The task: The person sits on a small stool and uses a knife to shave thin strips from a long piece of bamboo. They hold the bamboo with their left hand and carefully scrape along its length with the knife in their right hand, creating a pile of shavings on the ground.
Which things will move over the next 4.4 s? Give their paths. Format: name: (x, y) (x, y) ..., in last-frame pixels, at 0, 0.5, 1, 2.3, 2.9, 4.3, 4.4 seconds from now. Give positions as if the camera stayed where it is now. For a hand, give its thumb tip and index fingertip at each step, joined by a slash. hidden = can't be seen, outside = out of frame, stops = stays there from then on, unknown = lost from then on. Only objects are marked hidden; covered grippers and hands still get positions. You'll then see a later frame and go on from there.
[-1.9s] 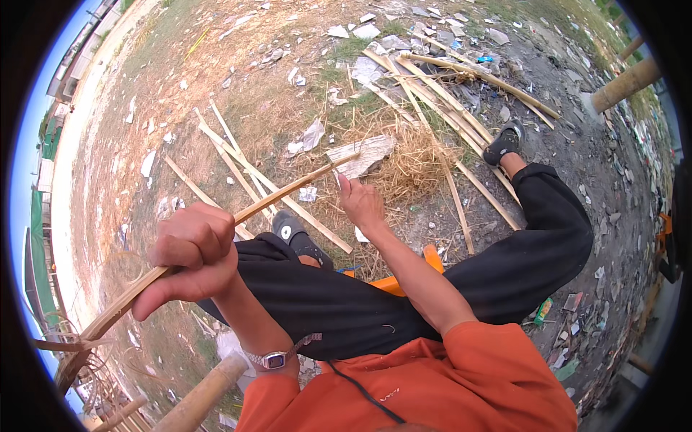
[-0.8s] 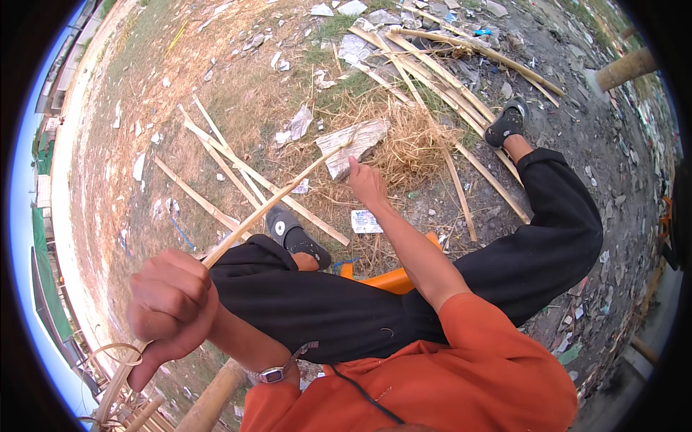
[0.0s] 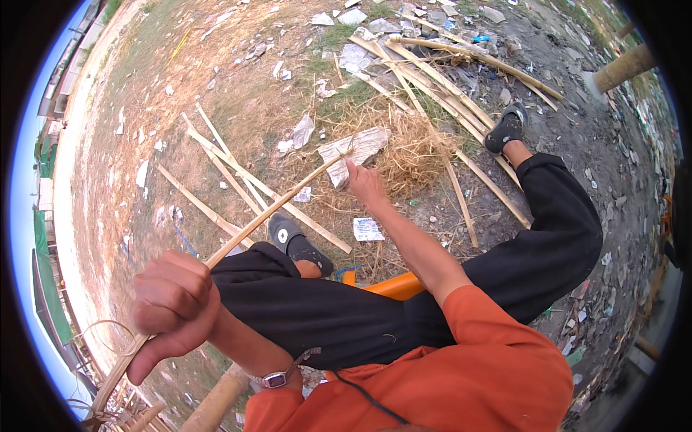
long bamboo strip: (230, 245) (223, 235) (222, 240) (217, 238) (215, 229) (228, 228) (222, 233)
blue-handled knife: (345, 160) (344, 165) (348, 156) (367, 143) (356, 153) (356, 144) (363, 153)
left hand: (135, 383)/(171, 321) (114, 353)/(153, 300) (121, 355)/(159, 299) (110, 345)/(150, 296) (98, 331)/(143, 289) (114, 356)/(154, 305) (113, 352)/(150, 304)
right hand: (351, 159)/(359, 176) (350, 167)/(350, 189) (352, 160)/(362, 175) (358, 145)/(374, 147) (357, 158)/(363, 160) (357, 148)/(363, 146) (357, 147)/(361, 158)

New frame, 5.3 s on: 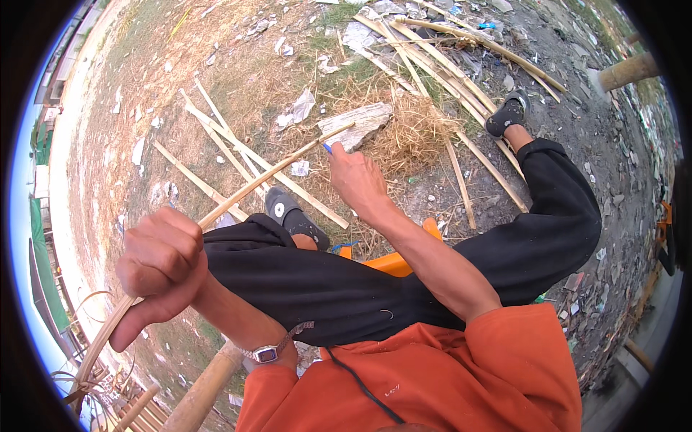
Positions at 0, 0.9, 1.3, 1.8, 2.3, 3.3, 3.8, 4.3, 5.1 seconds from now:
long bamboo strip: (222, 208) (211, 203) (222, 217) (224, 209) (226, 199) (219, 208) (220, 208) (222, 207) (212, 198)
blue-handled knife: (329, 149) (334, 147) (402, 169) (349, 144) (369, 135) (320, 163) (339, 146) (344, 143) (324, 157)
left hand: (119, 353)/(159, 285) (101, 326)/(142, 268) (119, 356)/(158, 291) (116, 354)/(155, 285) (107, 340)/(155, 272) (110, 336)/(153, 276) unknown
right hand: (332, 161)/(342, 160) (344, 162)/(347, 161) (403, 180)/(409, 182) (352, 150)/(359, 152) (368, 137)/(370, 145) (334, 167)/(338, 168) (347, 154)/(349, 153) (356, 157)/(356, 151) (325, 163)/(331, 162)

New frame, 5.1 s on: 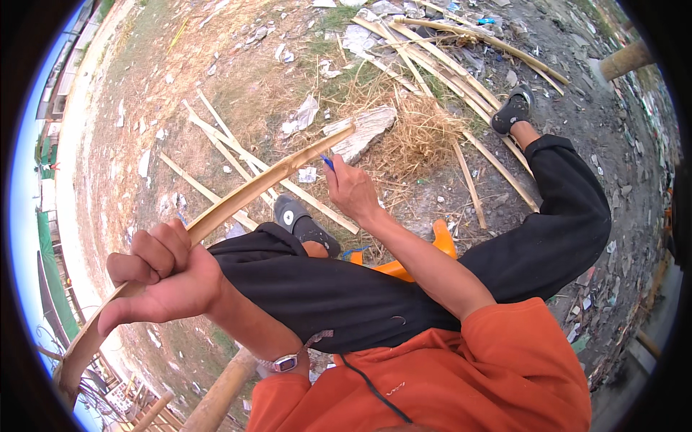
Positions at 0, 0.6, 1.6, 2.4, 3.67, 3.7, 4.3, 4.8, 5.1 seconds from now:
blue-handled knife: (329, 163) (331, 161) (332, 155) (349, 140) (339, 153) (339, 151) (343, 134) (353, 145) (363, 137)
left hand: (102, 328)/(147, 277) (106, 338)/(150, 289) (99, 327)/(143, 277) (116, 346)/(156, 292) (107, 338)/(149, 289) (105, 336)/(148, 288) (105, 330)/(148, 277) (112, 346)/(151, 295) (110, 340)/(152, 289)
right hand: (330, 168)/(336, 167) (337, 172)/(341, 171) (342, 166)/(343, 163) (354, 146)/(358, 143) (342, 157)/(347, 158) (342, 156)/(347, 157) (354, 143)/(357, 140) (355, 149)/(360, 150) (370, 146)/(372, 143)

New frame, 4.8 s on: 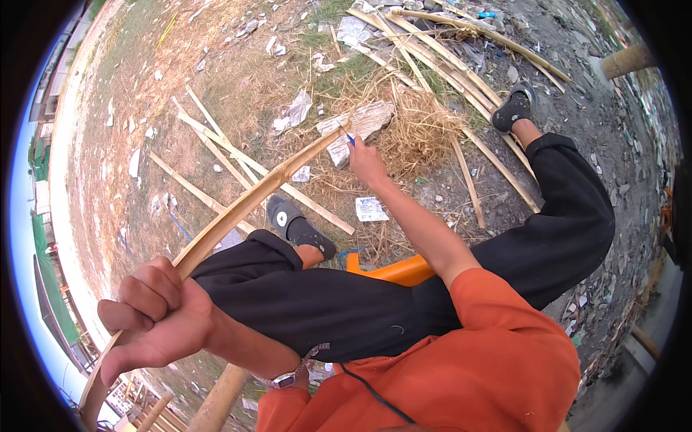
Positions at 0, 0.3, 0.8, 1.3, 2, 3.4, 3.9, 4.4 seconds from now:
long bamboo strip: (212, 234) (211, 234) (214, 247) (226, 252) (225, 245) (211, 244) (213, 240) (202, 243)
blue-handled knife: (351, 140) (362, 131) (331, 155) (354, 153) (349, 145) (325, 168) (313, 164) (332, 159)
left hand: (109, 376)/(142, 320) (107, 372)/(142, 315) (133, 407)/(157, 333) (143, 415)/(166, 338) (142, 419)/(163, 340) (118, 378)/(152, 316) (119, 381)/(154, 316) (103, 354)/(143, 295)
right hand: (354, 145)/(359, 146) (369, 141)/(372, 138) (334, 166)/(343, 161) (358, 162)/(364, 160) (351, 154)/(358, 156) (328, 177)/(335, 176) (319, 180)/(327, 177) (336, 169)/(343, 170)

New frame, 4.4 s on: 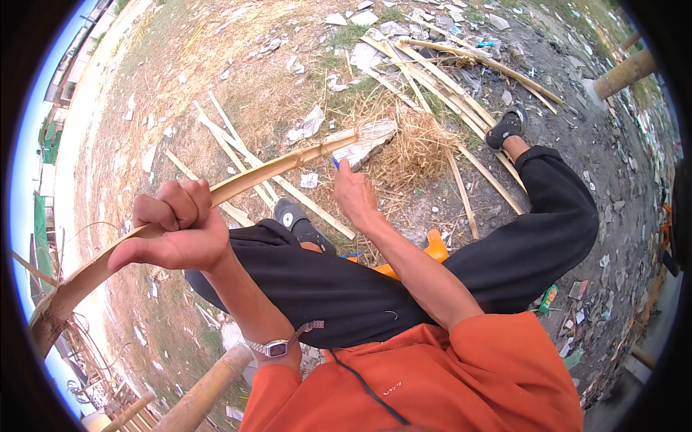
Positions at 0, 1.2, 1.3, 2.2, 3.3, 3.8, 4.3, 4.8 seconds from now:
long bamboo strip: (231, 187) (233, 191) (239, 191) (256, 196) (256, 189) (254, 187) (249, 183) (250, 197)
blue-handled knife: (336, 163) (379, 161) (348, 158) (360, 167) (342, 153) (346, 149) (377, 141) (324, 162)
left hand: (109, 265)/(167, 226) (113, 284)/(167, 237) (117, 290)/(172, 238) (137, 329)/(188, 258) (129, 317)/(179, 252) (124, 316)/(179, 249) (118, 306)/(172, 243) (124, 327)/(179, 258)
right hand: (340, 172)/(345, 173) (382, 165)/(383, 173) (355, 160)/(355, 172) (365, 168)/(371, 184) (347, 153)/(356, 169) (349, 155)/(356, 171) (368, 141)/(381, 146) (333, 163)/(340, 180)

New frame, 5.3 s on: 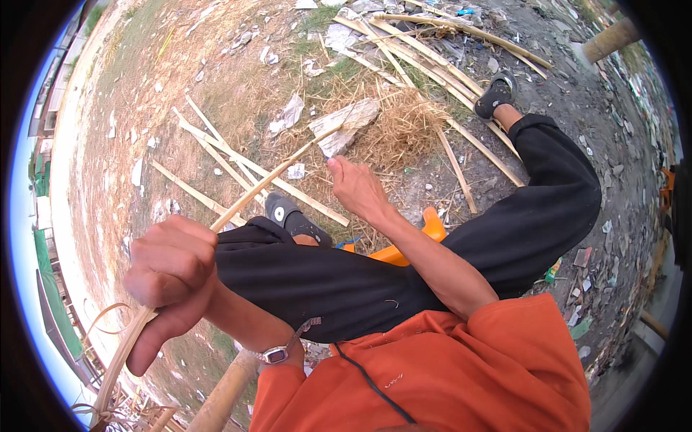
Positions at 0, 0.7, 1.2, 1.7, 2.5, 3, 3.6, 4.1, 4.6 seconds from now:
blue-handled knife: (329, 161) (322, 149) (315, 160) (321, 154) (309, 150) (399, 155) (344, 140) (337, 135) (337, 141)
right hand: (333, 161)/(337, 167) (327, 153)/(332, 168) (321, 162)/(328, 175) (322, 158)/(331, 165) (310, 156)/(323, 166) (401, 155)/(409, 169) (347, 139)/(356, 158) (343, 134)/(350, 155) (340, 141)/(348, 152)

